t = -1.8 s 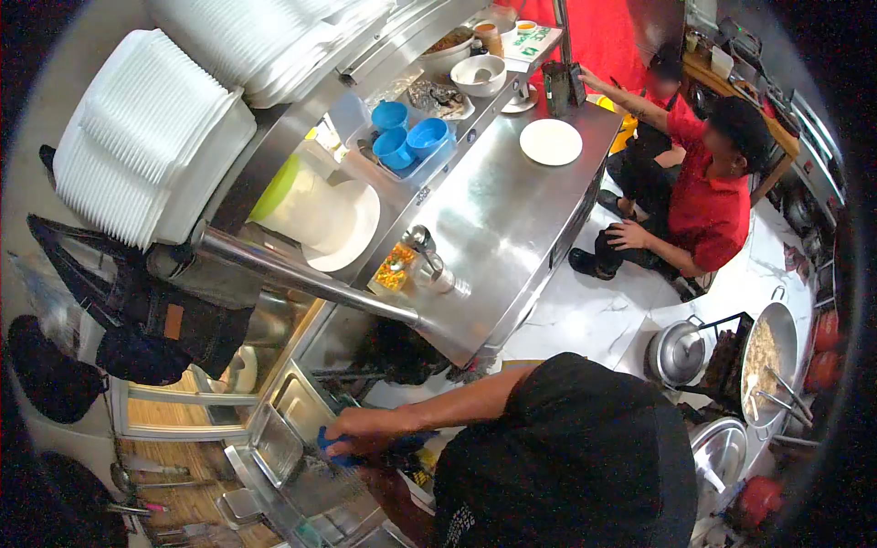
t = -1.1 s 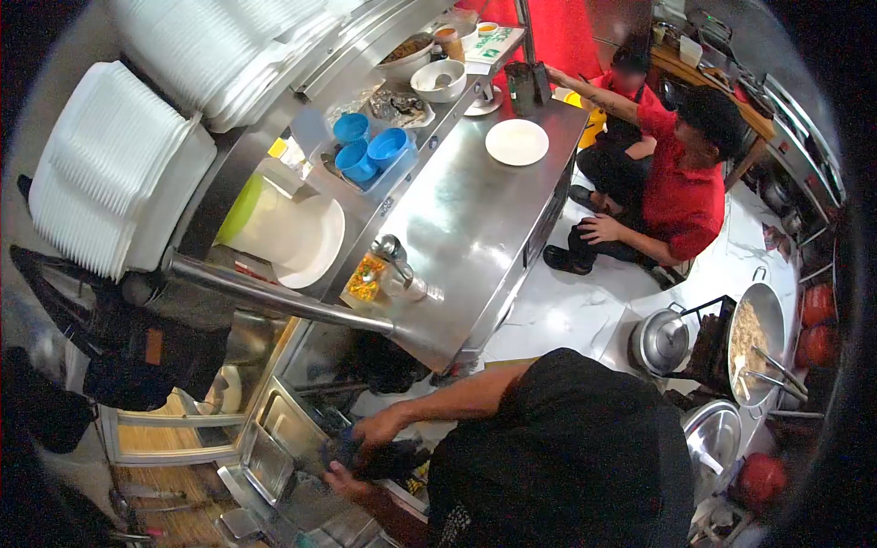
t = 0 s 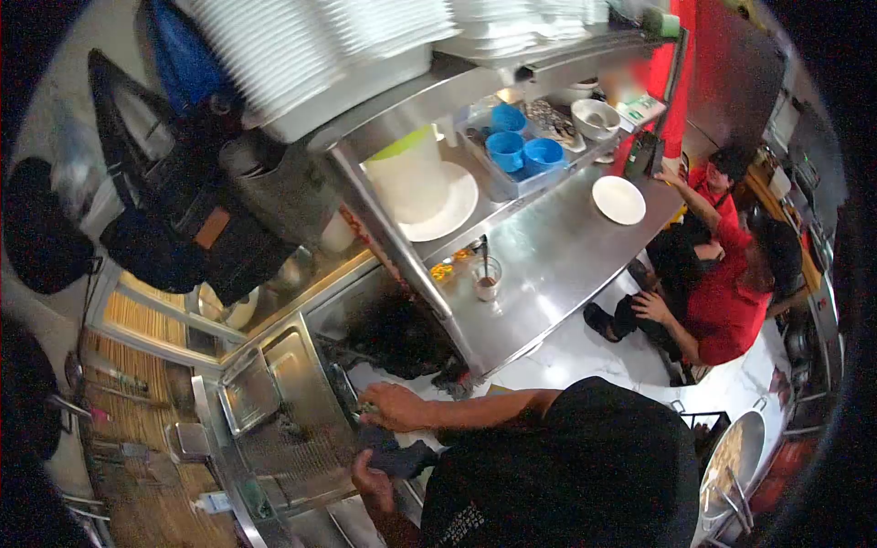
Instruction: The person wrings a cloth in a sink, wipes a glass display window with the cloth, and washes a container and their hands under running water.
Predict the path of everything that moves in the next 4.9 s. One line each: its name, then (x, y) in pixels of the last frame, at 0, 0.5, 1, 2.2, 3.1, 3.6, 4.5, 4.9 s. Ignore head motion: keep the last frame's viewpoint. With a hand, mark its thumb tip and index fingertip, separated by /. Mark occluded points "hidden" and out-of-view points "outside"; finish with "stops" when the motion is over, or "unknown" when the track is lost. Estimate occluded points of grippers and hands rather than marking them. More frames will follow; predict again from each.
dark blue cloth: (391, 453) (337, 426) (271, 421) (149, 332) (133, 335) (228, 354) (256, 330) (152, 287)
left hand: (381, 460)/(363, 452) (341, 437)/(330, 434) (331, 468)/(322, 462) (307, 477)/(306, 477) (311, 486)/(311, 486) (322, 490)/(321, 490) (310, 496)/(313, 496) (311, 494)/(313, 494)
right hand: (367, 418)/(370, 409) (338, 428)/(334, 434) (271, 424)/(261, 417) (152, 336)/(140, 336) (135, 344)/(126, 344) (228, 358)/(219, 358) (262, 332)/(256, 332) (163, 300)/(150, 291)

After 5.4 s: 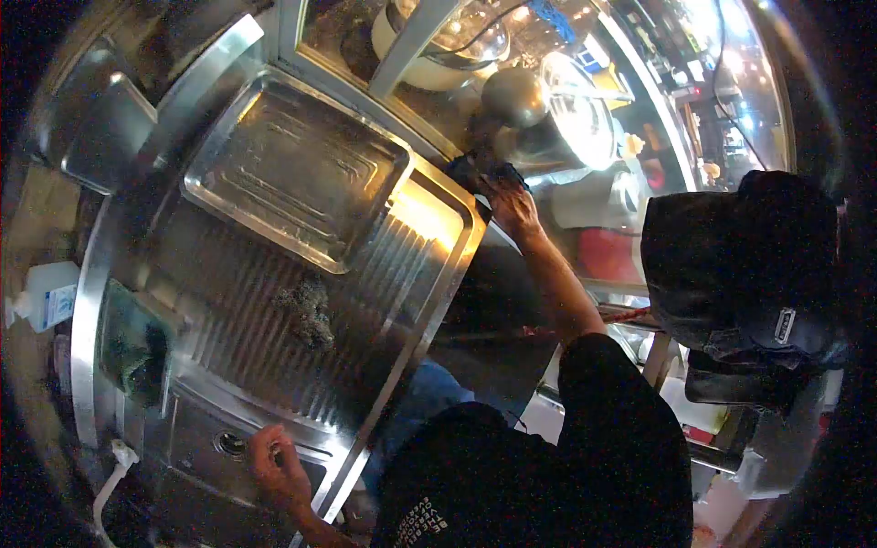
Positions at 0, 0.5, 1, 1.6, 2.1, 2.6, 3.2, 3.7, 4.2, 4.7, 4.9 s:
dark blue cloth: (485, 178) (634, 131) (515, 205) (574, 251) (568, 256) (642, 280) (614, 258) (583, 113) (652, 134) (547, 206) (530, 183)
left hand: (284, 439)/(279, 433) (292, 430)/(288, 425) (294, 442)/(290, 437) (308, 447)/(303, 439) (326, 439)/(322, 433) (323, 420)/(320, 412) (322, 413)/(317, 408) (327, 405)/(323, 398) (323, 404)/(318, 397) (323, 400)/(320, 393) (317, 398)/(314, 391)
right hand: (491, 196)/(480, 178) (580, 146)/(590, 118) (521, 214)/(507, 194) (577, 256)/(574, 237) (539, 219)/(554, 216) (626, 244)/(636, 247) (565, 236)/(574, 234) (548, 123)/(566, 96) (601, 134)/(636, 114) (544, 213)/(537, 189) (530, 203)/(517, 182)

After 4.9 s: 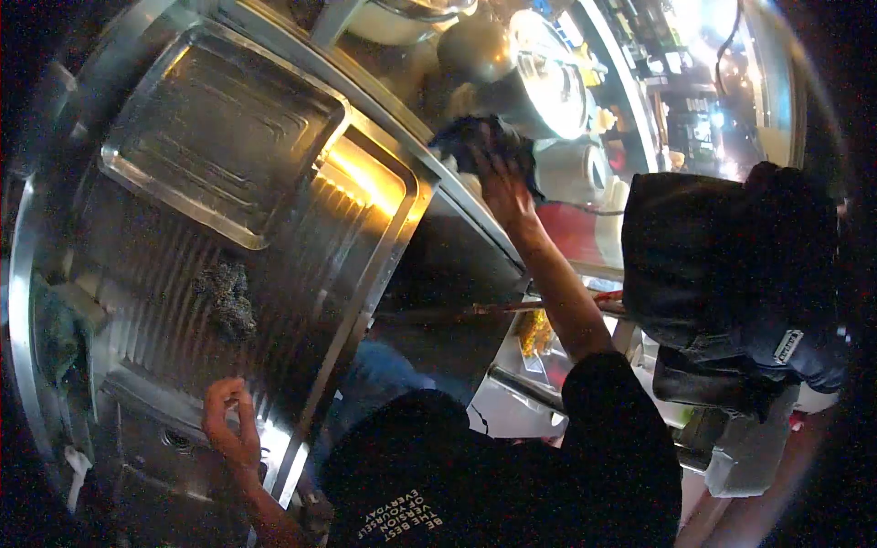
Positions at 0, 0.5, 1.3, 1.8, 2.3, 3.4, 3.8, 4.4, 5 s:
dark blue cloth: (486, 148) (511, 235) (356, 71) (405, 112) outside outside hidden outside (558, 218)
left hand: (242, 396)/(238, 387) (236, 424)/(234, 418) (238, 461)/(231, 454) (234, 478)/(224, 473) (228, 446)/(220, 442) (228, 465)/(220, 458) (238, 469)/(226, 462) (232, 482)/(227, 469) (256, 494)/(247, 484)
right hand: (485, 170)/(471, 145) (500, 239)/(497, 225) (336, 83)/(317, 68) (398, 127)/(373, 106) (253, 4)/outside outside unknown

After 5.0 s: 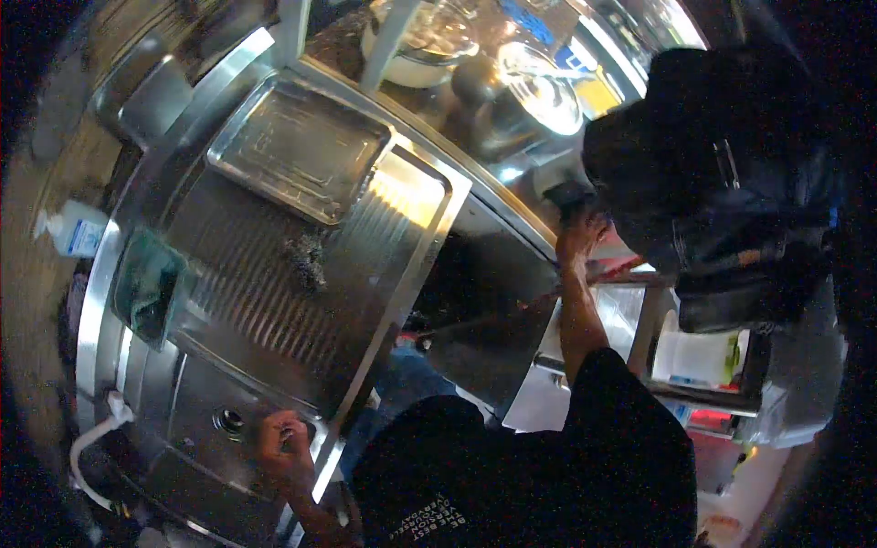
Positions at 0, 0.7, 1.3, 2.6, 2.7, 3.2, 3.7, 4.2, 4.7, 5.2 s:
dark blue cloth: (573, 203) (593, 245) (579, 263) (531, 213) (479, 171) (450, 113) (487, 49) (392, 100) (325, 66) (411, 39)
left hand: (298, 424)/(292, 417) (319, 437)/(309, 430) (328, 424)/(322, 417) (303, 412)/(297, 405) (300, 406)/(293, 400) (289, 397)/(282, 390) (270, 374)/(264, 364) (300, 388)/(293, 381) (306, 384)/(298, 379) (301, 394)/(295, 390)
right hand: (571, 212)/(584, 200) (570, 216)/(577, 224) (548, 244)/(555, 249) (512, 202)/(526, 201) (479, 168)/(494, 166) (443, 112)/(457, 109) (449, 59)/(452, 41) (373, 103)/(370, 96) (327, 75)/(309, 66) (413, 42)/(412, 23)

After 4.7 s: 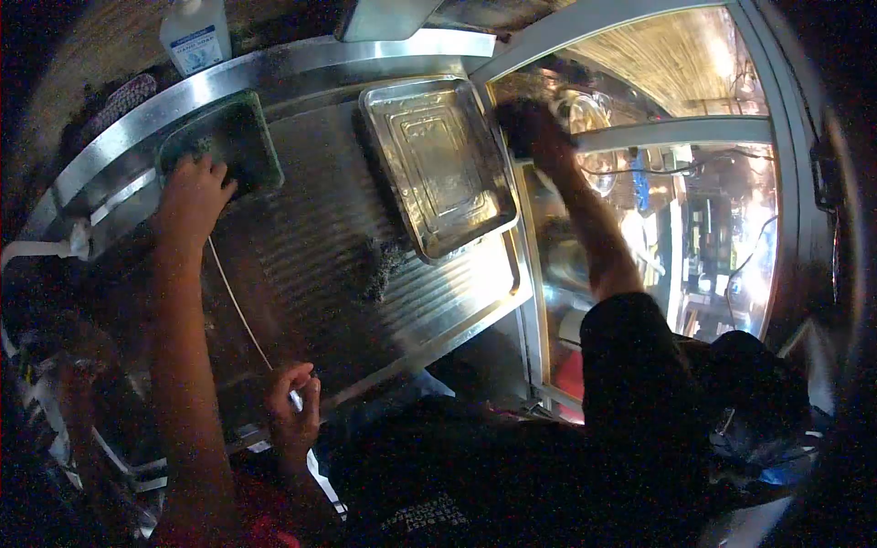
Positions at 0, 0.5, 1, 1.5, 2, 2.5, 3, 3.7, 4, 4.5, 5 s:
dark blue cloth: (528, 127) (603, 174) (540, 206) (637, 30) (630, 46) (636, 75) (561, 128) (737, 131) (749, 157) (547, 175) (643, 149)
left hand: (312, 383)/(305, 372) (302, 390)/(293, 379) (308, 389)/(300, 378) (309, 374)/(302, 365) (310, 366)/(302, 356) (309, 350)/(304, 340) (323, 352)/(313, 344) (339, 350)/(328, 336) (346, 346)/(334, 333) (227, 264)/(243, 237) (324, 412)/(312, 396)
right hand: (523, 136)/(516, 114) (604, 179)/(614, 163) (545, 191)/(542, 173) (610, 50)/(621, 27) (609, 61)/(622, 39) (623, 75)/(632, 55) (566, 128)/(561, 105) (718, 136)/(736, 129) (733, 137)/(748, 134) (551, 166)/(546, 147) (632, 175)/(646, 151)

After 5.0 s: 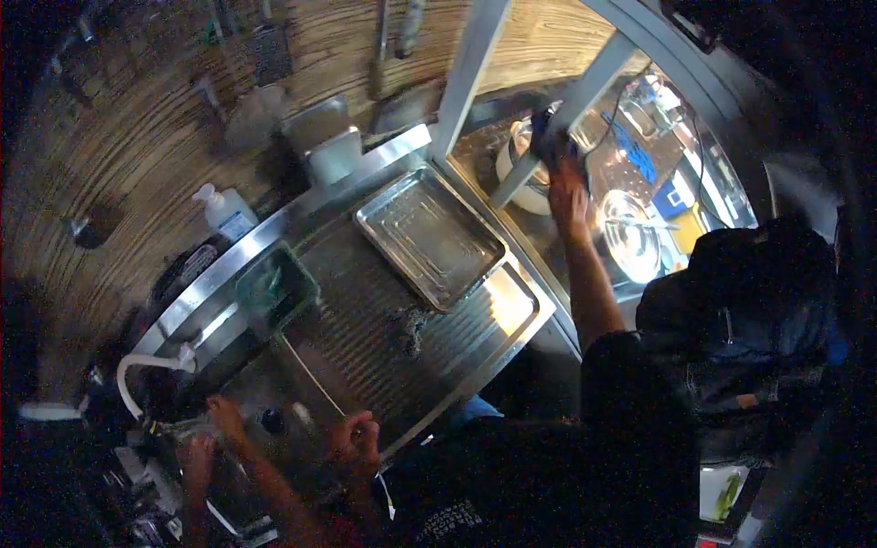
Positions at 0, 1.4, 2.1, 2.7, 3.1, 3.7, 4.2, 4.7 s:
dark blue cloth: (555, 144) (360, 279) stops
green plastic container with sponge: (275, 289) (275, 289) (275, 289) (275, 289) (275, 289) (286, 311) (296, 421) (275, 442)
left hand: (373, 425)/(365, 417) (376, 450)/(367, 442) (377, 481)/(366, 483) (382, 491)/(376, 492) (381, 485)/(376, 484) (359, 474)/(355, 474) (307, 446)/(298, 443) (291, 468)/(292, 459)
right hand: (558, 170)/(555, 145) (354, 304)/(343, 269) (372, 379)/(363, 372) (320, 325)/(316, 327) (286, 298)/(290, 302) (306, 317)/(307, 320) (321, 404)/(322, 398) (269, 414)/(274, 394)

